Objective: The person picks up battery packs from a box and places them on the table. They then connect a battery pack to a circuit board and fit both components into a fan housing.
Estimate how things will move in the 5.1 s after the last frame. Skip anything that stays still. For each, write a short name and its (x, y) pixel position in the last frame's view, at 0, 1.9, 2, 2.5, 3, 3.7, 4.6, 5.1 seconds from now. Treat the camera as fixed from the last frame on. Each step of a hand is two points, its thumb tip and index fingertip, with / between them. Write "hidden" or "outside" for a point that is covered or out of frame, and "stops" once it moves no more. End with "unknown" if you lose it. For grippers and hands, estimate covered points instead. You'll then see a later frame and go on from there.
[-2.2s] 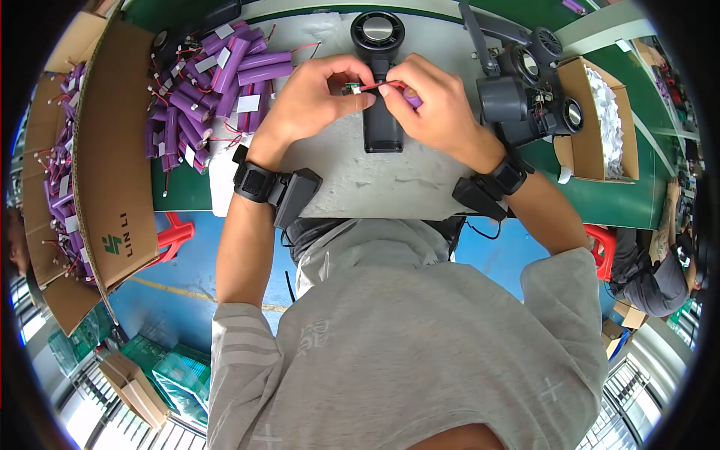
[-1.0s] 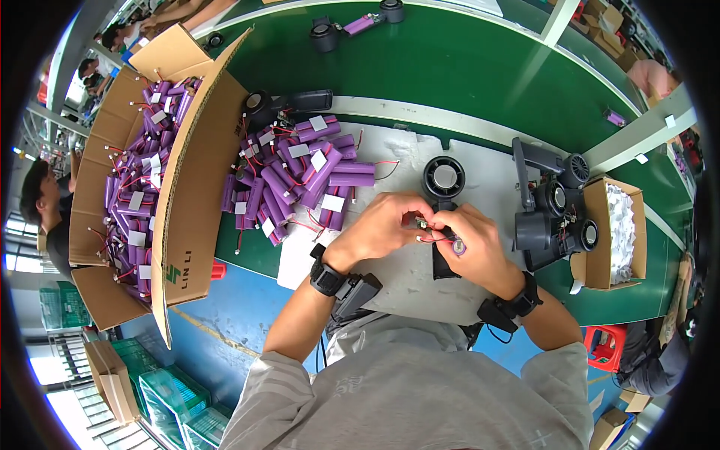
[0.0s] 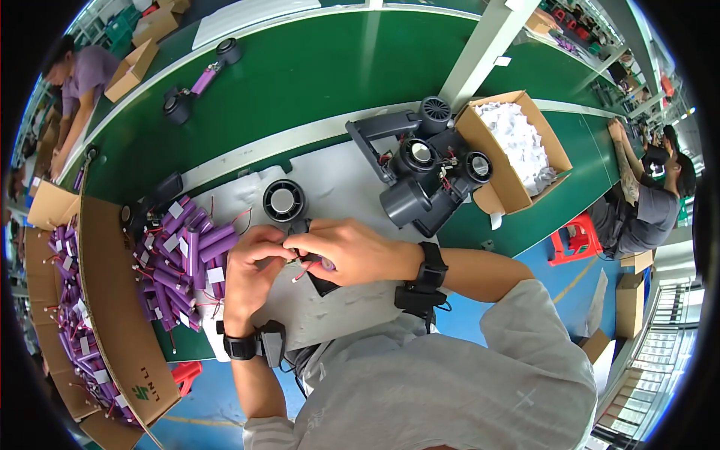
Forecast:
purple battery pack: (326, 264) (343, 246) (340, 244) (339, 244) (337, 241) (333, 236) (336, 234) (339, 227)
small green circuit board: (290, 250) (294, 252) (290, 249) (290, 246) (290, 240) (305, 232) (313, 233) (306, 232)
left hand: (289, 259)/(294, 245) (308, 261)/(306, 248) (302, 259)/(301, 242) (295, 261)/(294, 236) (296, 260)/(290, 235) (294, 248)/(297, 224) (300, 251)/(301, 234) (304, 252)/(302, 230)
right hand: (311, 262)/(290, 245) (313, 250)/(311, 246) (311, 248)/(310, 245) (309, 250)/(309, 246) (310, 248)/(315, 245) (310, 240)/(304, 222) (314, 242)/(307, 222) (313, 237)/(310, 221)

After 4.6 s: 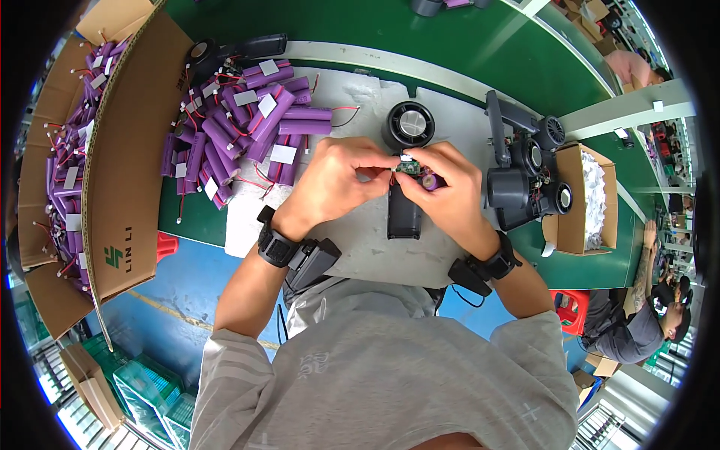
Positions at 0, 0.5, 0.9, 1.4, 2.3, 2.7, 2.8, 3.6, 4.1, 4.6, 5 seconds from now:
purple battery pack: (430, 180) (436, 176) (440, 177) (440, 180) (439, 181) (439, 181) (439, 181) (432, 185) (446, 201) stops
left hand: (384, 176)/(396, 161) (387, 180)/(399, 157) (390, 187)/(395, 161) (390, 183)/(401, 159) (394, 187)/(399, 161) (394, 188)/(399, 161) (393, 189)/(398, 162) (394, 178)/(409, 172) (390, 187)/(411, 171) stops
right hand: (402, 176)/(409, 153) (404, 170)/(412, 153) (410, 168)/(419, 161) (410, 171)/(418, 162) (411, 174)/(416, 163) (412, 172)/(416, 161) (412, 172)/(417, 161) (408, 179)/(417, 169) (451, 212)/(450, 194) (453, 211)/(457, 209) (454, 214)/(458, 211)

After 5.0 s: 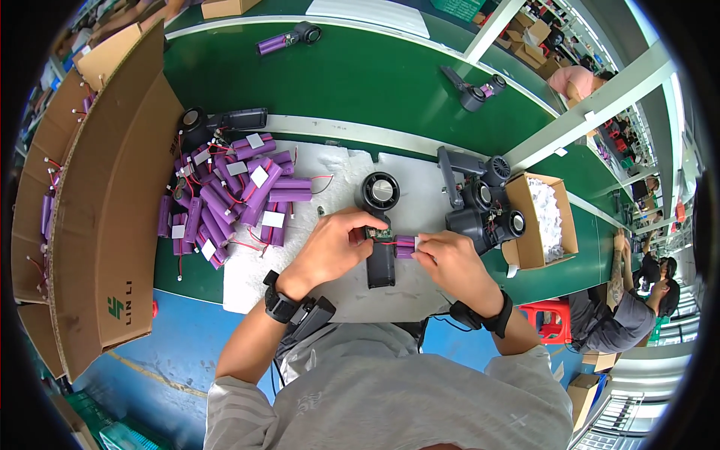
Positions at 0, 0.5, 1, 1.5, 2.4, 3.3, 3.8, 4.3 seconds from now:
purple battery pack: (413, 246) (413, 246) (413, 246) (413, 246) (413, 246) (407, 244) (399, 268) (390, 268)
small green circuit board: (379, 233) (377, 230) (376, 235) (375, 238) (378, 234) (375, 231) stops
white adhesive backing paper: (419, 242) (417, 240) (453, 232) hidden hidden hidden hidden hidden
black fan housing: (466, 92) (466, 92) (466, 92) (466, 92) (446, 91) (313, 148) stops
left hand: (365, 244)/(381, 225) (364, 244)/(381, 226) (363, 247)/(379, 230) (365, 249)/(379, 231) (371, 243)/(383, 229) (362, 242)/(378, 228) (356, 238)/(370, 218) (358, 238)/(367, 219)
right hand: (421, 256)/(424, 252) (422, 257)/(425, 253) (474, 235)/(473, 230) (507, 111)/(511, 108) (460, 100)/(459, 89) (411, 258)/(401, 227) (407, 280)/(381, 235) (403, 295)/(382, 234)

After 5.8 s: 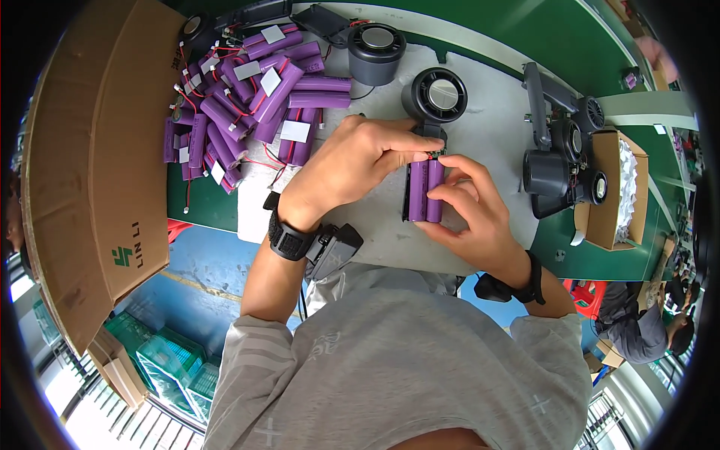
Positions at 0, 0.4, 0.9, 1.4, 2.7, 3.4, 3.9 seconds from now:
purple battery pack: (425, 190) (426, 185) (425, 175) (436, 177) outside stops
small green circuit board: (431, 153) (430, 146) (425, 137) (440, 142) outside stops
black fan housing: (354, 40) (354, 40) (354, 40) (354, 40) (457, 139) (451, 172) (451, 172)
purple battery pack: hidden hidden hidden hidden (287, 72) (469, 133) (476, 162)
small green circuit board: hidden hidden hidden hidden (430, 101) (425, 174) (412, 172)
left hand: (421, 158)/(435, 140) (425, 192)/(437, 146) (421, 182)/(434, 135) (421, 186)/(440, 143) (316, 98)/(314, 58) (453, 176)/(466, 153) (426, 193)/(426, 165)
right hand: (422, 216)/(432, 193) (423, 216)/(436, 200) (420, 213)/(426, 162) (427, 218)/(430, 161) (495, 133)/(476, 105) (499, 123)/(453, 108) (476, 156)/(477, 145)

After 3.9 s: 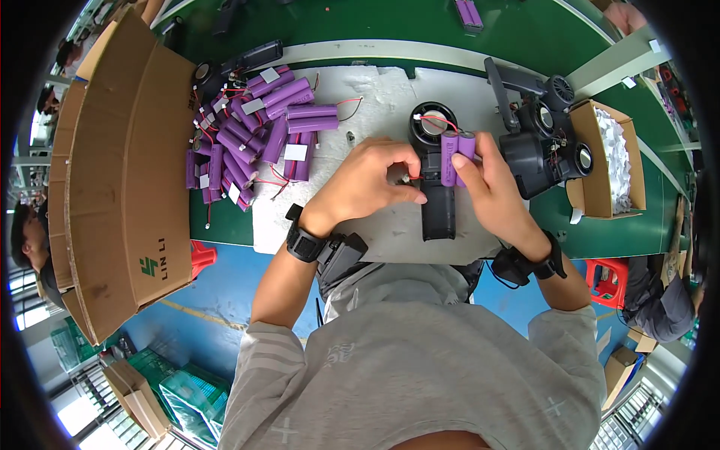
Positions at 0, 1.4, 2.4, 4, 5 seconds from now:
purple battery pack: (458, 159) (435, 166) (434, 166) (433, 176) (448, 174)
small green circuit board: (403, 178) (396, 156) (393, 159) (391, 155) (398, 147)
left hand: (418, 195)/(414, 169) (396, 169)/(403, 144) (386, 176)/(404, 152) (389, 167)/(399, 144) (398, 160)/(397, 156)
right hand: (456, 153)/(457, 145) (412, 166)/(415, 153) (408, 171)/(413, 157) (407, 180)/(407, 162) (414, 166)/(413, 157)

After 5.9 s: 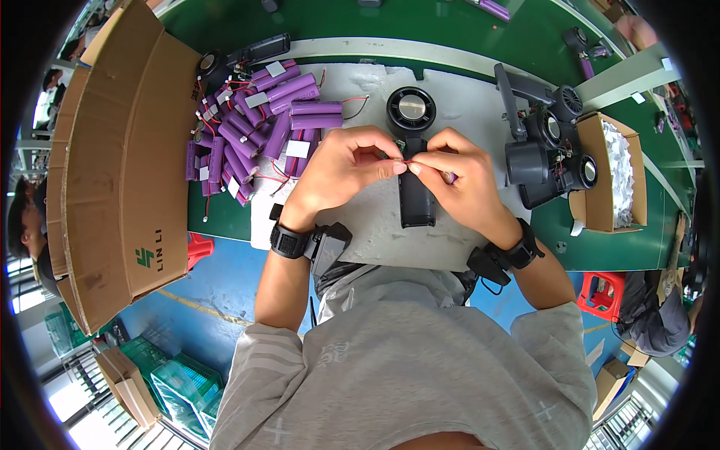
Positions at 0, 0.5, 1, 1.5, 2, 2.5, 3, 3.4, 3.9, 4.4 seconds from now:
small green circuit board: (399, 150) (391, 154) (394, 150) (404, 153) (414, 161) (415, 160) (418, 158) (418, 160) stops
left hand: (400, 170)/(400, 162) (393, 175)/(402, 152) (392, 172)/(400, 145) (392, 173)/(405, 146) (395, 174)/(414, 148) (391, 169)/(405, 150) (392, 170)/(406, 153) (393, 172)/(407, 155) (397, 169)/(407, 152) (396, 176)/(414, 150)
right hand: (415, 168)/(414, 161) (414, 172)/(413, 164) (413, 175)/(414, 168) (417, 177)/(420, 169) (422, 170)/(422, 145) (416, 170)/(423, 147) (417, 170)/(420, 143) (416, 171)/(418, 144) (424, 165)/(422, 148) (428, 169)/(425, 155)

